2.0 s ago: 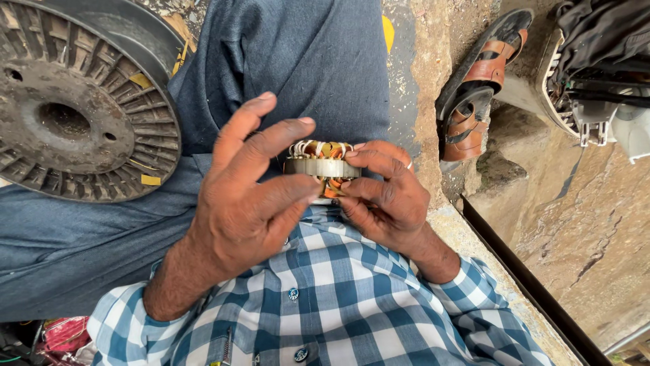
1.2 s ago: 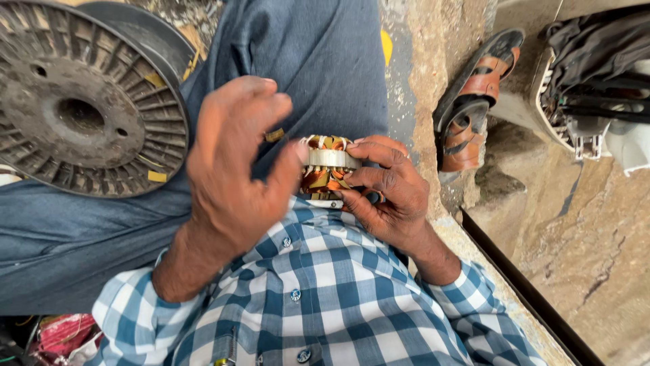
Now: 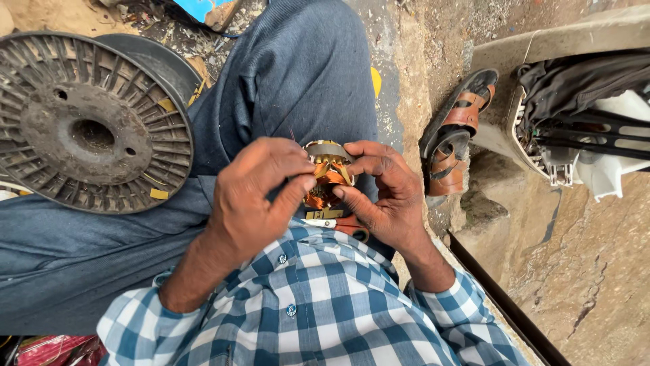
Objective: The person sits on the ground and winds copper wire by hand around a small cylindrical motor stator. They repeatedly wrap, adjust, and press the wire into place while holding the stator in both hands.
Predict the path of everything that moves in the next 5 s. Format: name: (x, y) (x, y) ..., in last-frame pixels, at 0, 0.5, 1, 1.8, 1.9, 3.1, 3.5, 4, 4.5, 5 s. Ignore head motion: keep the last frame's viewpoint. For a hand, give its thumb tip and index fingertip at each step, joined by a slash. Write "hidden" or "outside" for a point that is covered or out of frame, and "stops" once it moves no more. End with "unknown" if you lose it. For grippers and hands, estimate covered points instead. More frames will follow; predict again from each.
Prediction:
motor stator with copper windings: (325, 173) (330, 180) (334, 173) (342, 163) (343, 163) (337, 161) (334, 165) (325, 134) (333, 129) (333, 120)
left hand: (311, 178)/(307, 164) (293, 162)/(301, 158) (310, 198)/(309, 182) (300, 162)/(297, 152) (287, 179)/(286, 173) (275, 176)/(274, 143) (328, 170)/(326, 128) (307, 129)/(308, 92) (320, 120)/(318, 78) (346, 187)/(355, 172)
right hand: (337, 191)/(347, 171) (346, 203)/(359, 184) (353, 193)/(363, 175) (363, 173)/(372, 152) (364, 172)/(373, 153) (360, 176)/(368, 152) (355, 201)/(367, 172) (357, 158)/(367, 139) (385, 157)/(393, 156) (385, 160)/(389, 134)

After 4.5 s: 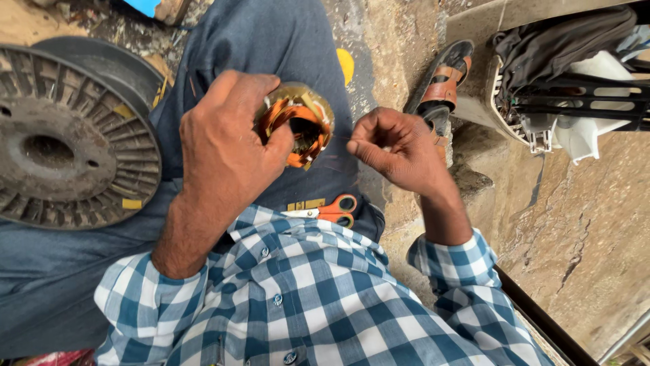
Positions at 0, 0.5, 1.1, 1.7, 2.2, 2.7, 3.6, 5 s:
left hand: (281, 117)/(273, 75) (315, 181)/(322, 166) (280, 194)/(287, 180) (272, 163)/(268, 154) (283, 168)/(276, 170) (282, 166)/(276, 169) (289, 161)/(282, 160) (291, 161)/(278, 155)
right hand: (354, 146)/(361, 145) (354, 150)/(356, 123) (354, 148)/(360, 146) (328, 157)/(334, 154) (330, 151)/(338, 141) (334, 158)/(340, 151) (297, 156)/(293, 142) (300, 156)/(303, 144)

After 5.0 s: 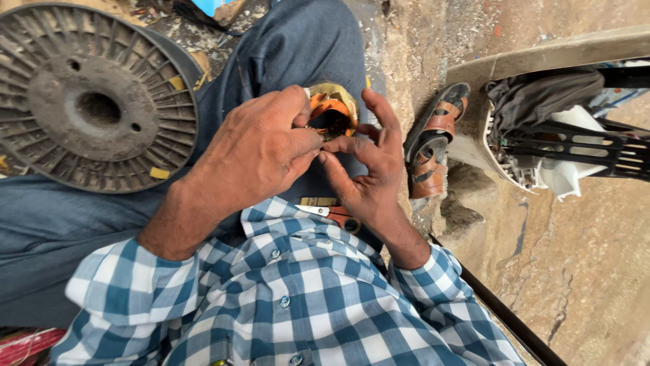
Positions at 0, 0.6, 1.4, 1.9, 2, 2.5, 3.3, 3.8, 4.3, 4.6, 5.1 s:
motor stator with copper windings: (327, 114) (329, 114) (328, 122) (331, 138) (330, 140) (329, 142) (328, 131) (328, 131) (326, 124) (327, 116) (325, 117)
left hand: (317, 155)/(305, 149) (307, 142)/(308, 138) (321, 121)/(318, 105) (321, 155)/(320, 126) (323, 166)/(324, 134) (326, 166)/(319, 153) (330, 152)/(339, 139) (335, 152)/(335, 149) (324, 164)/(322, 162) (328, 144)/(332, 132) (330, 116)/(329, 107)
right hand: (323, 155)/(328, 143) (324, 161)/(325, 144) (346, 121)/(355, 104) (343, 165)/(353, 148) (342, 170)/(353, 154) (342, 166)/(352, 157) (356, 150)/(356, 139) (350, 150)/(353, 136) (356, 130)/(359, 116) (347, 137)/(355, 117) (347, 122)/(352, 107)

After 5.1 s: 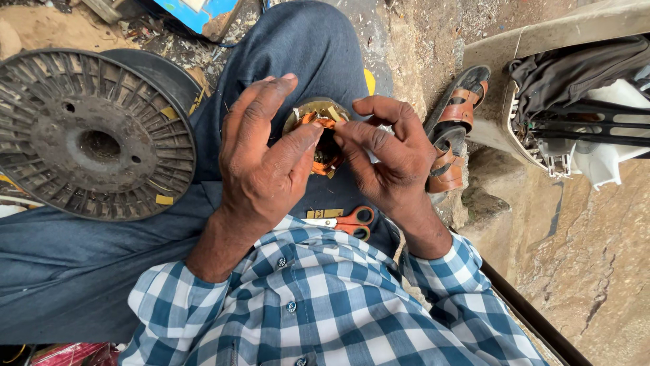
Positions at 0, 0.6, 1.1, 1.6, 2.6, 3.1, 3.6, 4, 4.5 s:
motor stator with copper windings: (317, 134) (317, 135) (318, 132) (323, 144) (324, 147) (321, 143) (323, 143) (327, 156) (324, 157)
left hand: (321, 134)/(318, 127) (318, 140)/(324, 118) (319, 134)/(316, 121) (325, 155)/(326, 148) (334, 153)/(317, 154) (322, 159)/(317, 159) (322, 145)/(325, 133) (305, 146)/(328, 114) (303, 134)/(304, 118)
right hand: (339, 139)/(342, 125) (340, 139)/(339, 123) (336, 135)/(344, 120) (337, 162)/(348, 134) (325, 176)/(336, 140) (329, 171)/(335, 165) (333, 168)/(340, 164) (337, 177)/(345, 174) (340, 175)/(345, 174)

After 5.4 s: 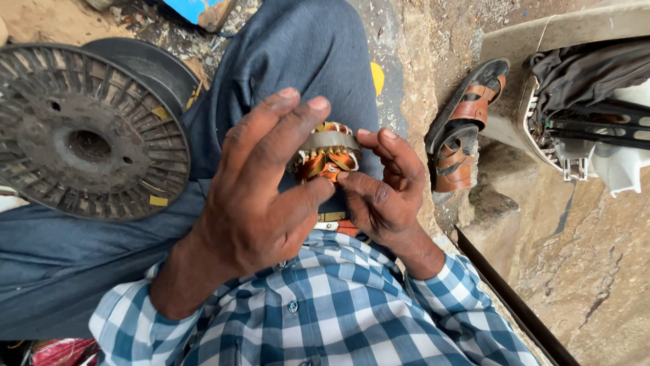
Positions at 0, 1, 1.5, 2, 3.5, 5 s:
left hand: (323, 189)/(322, 184) (332, 185)/(337, 177) (323, 173)/(324, 171) (333, 172)/(326, 167) (327, 166)/(331, 164) (300, 179)/(283, 141)
right hand: (339, 177)/(342, 174) (332, 178)/(339, 171) (335, 170)/(341, 165) (338, 169)/(347, 162) (345, 165)/(350, 162) (342, 169)/(347, 163)

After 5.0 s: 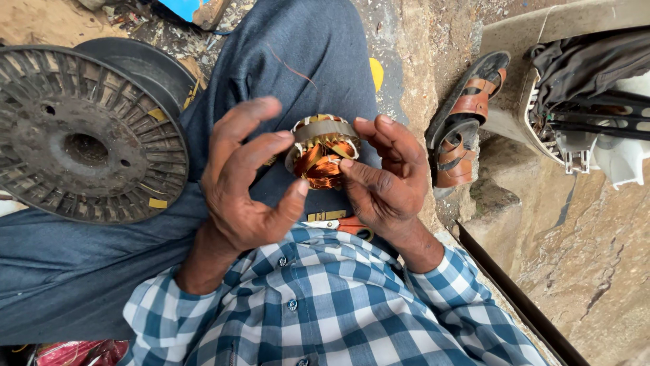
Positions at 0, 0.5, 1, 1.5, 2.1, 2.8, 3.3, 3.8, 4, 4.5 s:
motor stator with copper windings: (324, 150) (327, 151) (323, 145) (318, 140) (318, 127) (316, 125) (326, 129) (321, 124) (326, 133) (328, 133)
left hand: (298, 179)/(280, 141) (322, 191)/(310, 155) (319, 169)/(314, 154) (316, 153)/(314, 142) (315, 130)/(313, 119) (305, 118)/(306, 117) (319, 129)/(319, 120) (319, 123)/(316, 121) (318, 126)/(318, 119) (321, 126)/(314, 105)
right hand: (340, 168)/(345, 161) (344, 171)/(347, 167) (344, 161)/(351, 148) (335, 146)/(334, 131) (323, 129)/(326, 116) (323, 121)/(327, 107) (331, 117)/(334, 92) (332, 113)/(335, 87) (369, 77)/(358, 52) (340, 70)/(349, 87)

